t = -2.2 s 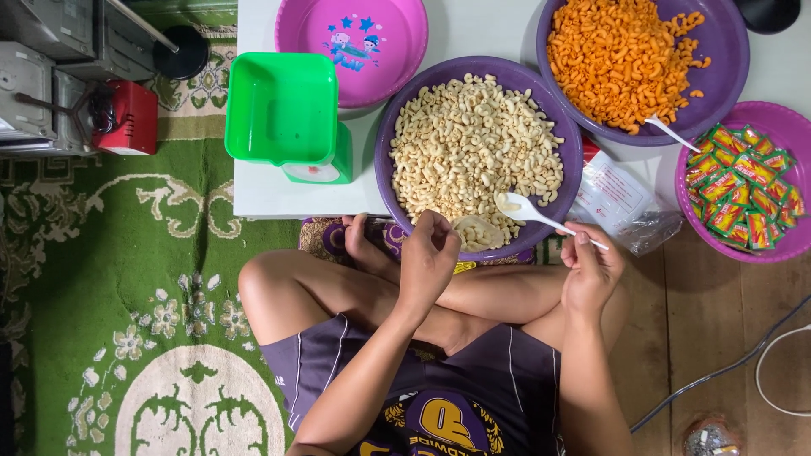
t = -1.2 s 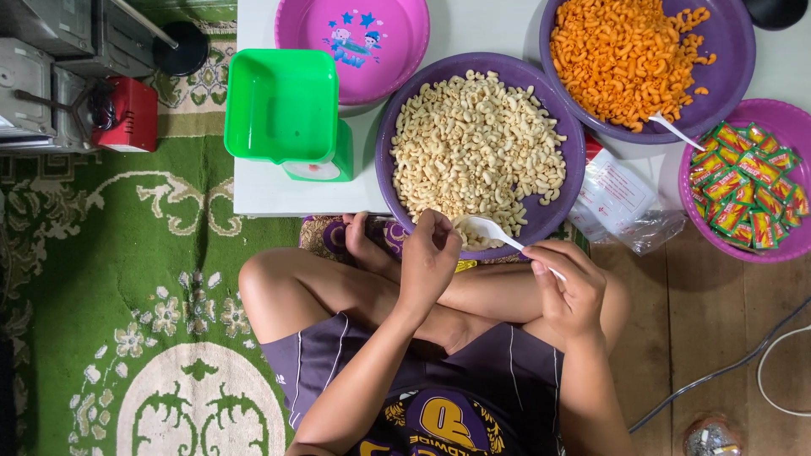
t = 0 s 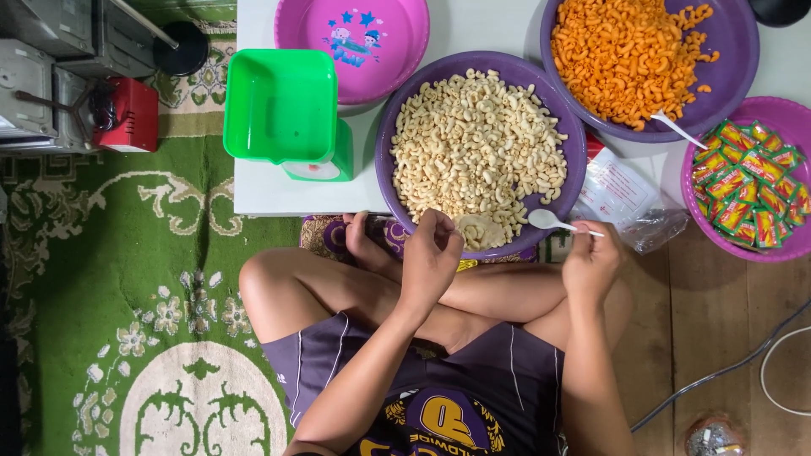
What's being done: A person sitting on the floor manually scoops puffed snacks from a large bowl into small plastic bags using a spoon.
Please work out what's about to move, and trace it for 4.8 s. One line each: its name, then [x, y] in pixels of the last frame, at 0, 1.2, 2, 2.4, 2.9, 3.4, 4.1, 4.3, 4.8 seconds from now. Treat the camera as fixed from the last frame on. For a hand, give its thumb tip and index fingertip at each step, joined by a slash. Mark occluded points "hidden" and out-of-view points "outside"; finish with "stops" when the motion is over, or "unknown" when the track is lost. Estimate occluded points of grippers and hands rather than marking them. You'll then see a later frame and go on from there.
white plastic spoon: [561, 225] [558, 218] [550, 209] [523, 207] stops
small clear plastic snack bag: [475, 233] [477, 233] [478, 232] [474, 236] [463, 277] [457, 294] [452, 335] stops
left hand: [457, 237]/[452, 232] [457, 237]/[452, 234] [456, 236]/[454, 231] [454, 236]/[453, 233] [439, 274]/[436, 268] [434, 298]/[433, 291] [444, 321]/[442, 316] [452, 319]/[438, 318] [441, 307]/[440, 307]
right hand: [582, 227]/[574, 225] [587, 233]/[581, 224] [572, 231]/[570, 218] [552, 234]/[580, 215] [464, 278]/[479, 247] [450, 302]/[470, 268] [476, 307]/[466, 314] [462, 322]/[461, 304] [468, 302]/[463, 302]

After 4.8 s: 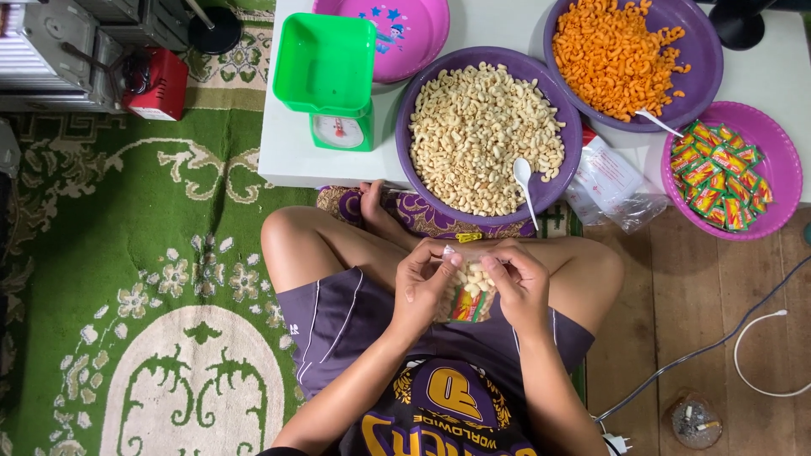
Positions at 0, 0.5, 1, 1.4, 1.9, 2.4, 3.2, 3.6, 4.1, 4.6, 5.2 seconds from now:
white plastic spoon: [526, 190] [526, 190] [526, 190] [526, 190] [526, 190] [526, 190] [526, 190] [526, 190] [525, 200] [543, 201] [555, 202]
small clear plastic snack bag: [469, 288] [463, 275] [467, 268] [468, 267] [477, 261] [476, 248] [487, 203] [489, 211] stops
left hand: [462, 257]/[459, 260] [469, 269]/[454, 233] [485, 288]/[470, 256] [487, 287]/[472, 253] [463, 253]/[466, 249] [459, 234]/[450, 222] [479, 213]/[471, 198] [482, 216]/[479, 198] [475, 212]/[474, 196] stops
right hand: [484, 258]/[478, 261] [483, 261]/[475, 265] [503, 251]/[501, 236] [508, 247]/[506, 238] [493, 259]/[489, 261] [498, 252]/[492, 252] [503, 211]/[498, 210] [508, 220]/[503, 213] [523, 234]/[543, 229] [560, 225]/[562, 217] [582, 212]/[572, 203]

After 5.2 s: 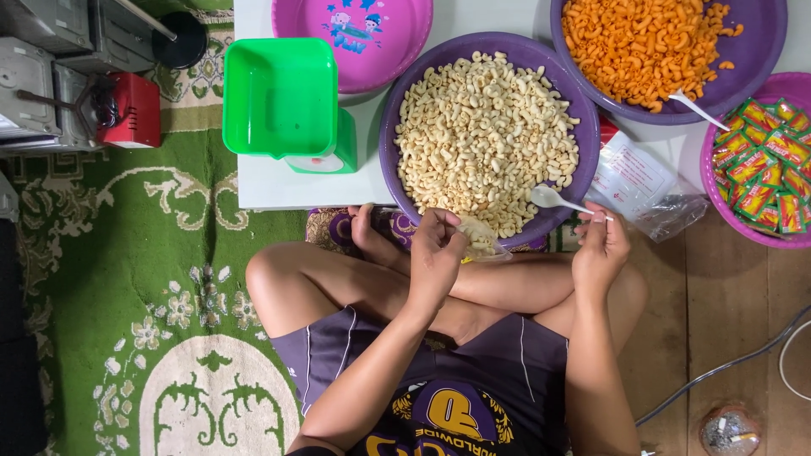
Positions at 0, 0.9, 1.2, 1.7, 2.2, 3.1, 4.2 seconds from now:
white plastic spoon: [566, 204] [569, 214] [579, 220] [535, 242] [533, 246] [581, 214] [548, 241]
right hand: [599, 216]/[588, 205] [616, 222]/[601, 214] [638, 223]/[618, 214] [584, 243]/[560, 239] [579, 269]/[554, 252] [618, 219]/[602, 214] [603, 258]/[580, 243]

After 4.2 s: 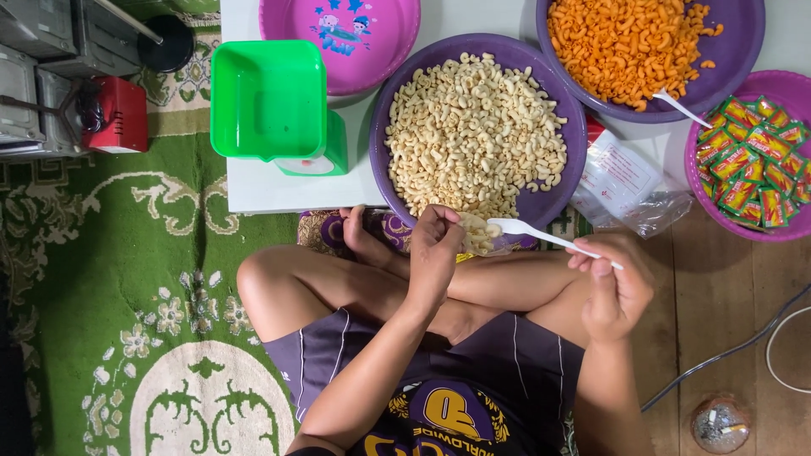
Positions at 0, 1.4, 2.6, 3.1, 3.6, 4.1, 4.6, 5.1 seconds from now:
white plastic spoon: [545, 237] [541, 204] stops
small clear plastic snack bag: [478, 236] [467, 256] [462, 325] [454, 330] [457, 340] [475, 305] [474, 218] [472, 208]
left hand: [461, 231]/[460, 218] [466, 262]/[447, 223] [458, 310]/[453, 310] [475, 358]/[464, 312] [472, 363]/[463, 320] [461, 297]/[464, 290] [464, 213]/[466, 203] [466, 210]/[459, 199]
right hand: [599, 254]/[576, 240] [486, 255]/[481, 258] [479, 312]/[476, 309] [475, 323]/[475, 317] [492, 321]/[488, 316] [496, 286]/[493, 284] [498, 208]/[494, 207] [487, 210]/[484, 195]

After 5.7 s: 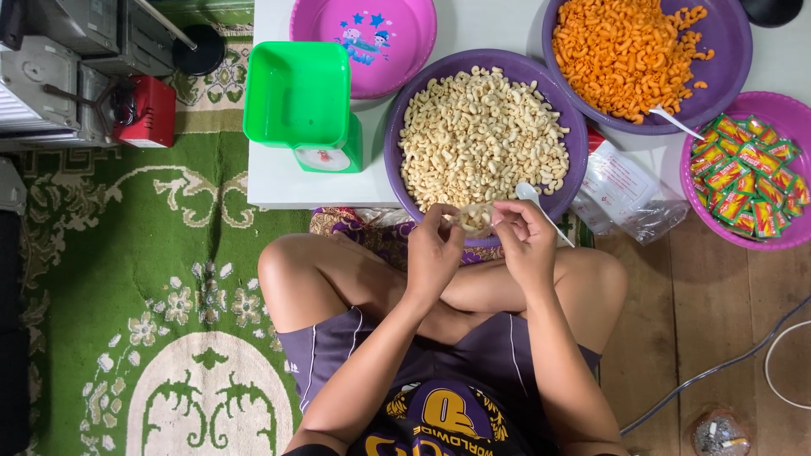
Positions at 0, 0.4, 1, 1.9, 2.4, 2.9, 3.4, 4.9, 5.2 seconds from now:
white plastic spoon: [539, 206] [539, 206] [560, 195] [546, 199] [548, 202] [555, 202] [553, 213] [554, 210] [546, 208]
right hand: [495, 222]/[494, 205] [561, 225]/[587, 214] [583, 211]/[587, 207] [568, 208]/[564, 201] [573, 208]/[568, 202] [587, 210]/[581, 206] [593, 213]/[583, 211] [572, 218]/[567, 214] [562, 218]/[558, 211]

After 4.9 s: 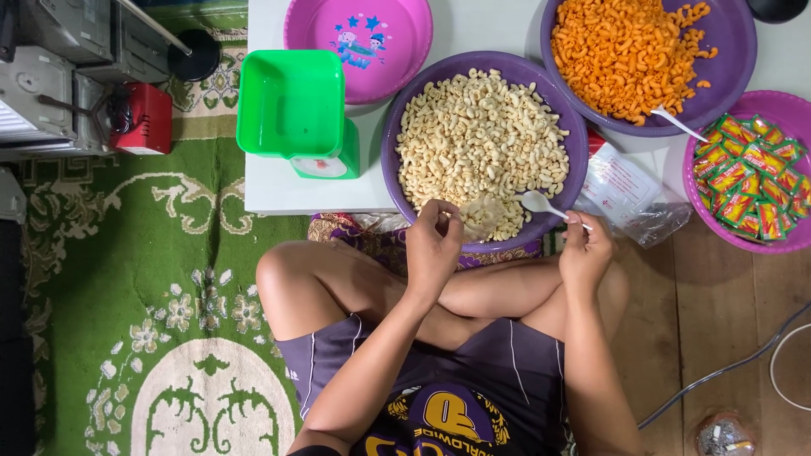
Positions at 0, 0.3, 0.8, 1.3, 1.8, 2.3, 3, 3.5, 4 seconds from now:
white plastic spoon: [554, 210] [547, 208] [555, 207] [561, 205] [559, 216] [548, 219] [533, 209] stops
right hand: [573, 218]/[568, 213] [563, 217]/[559, 210] [580, 217]/[574, 209] [591, 216]/[584, 209] [596, 225]/[584, 222] [585, 228]/[573, 225] [518, 230]/[537, 207] [498, 229]/[493, 228] [504, 229]/[498, 220]

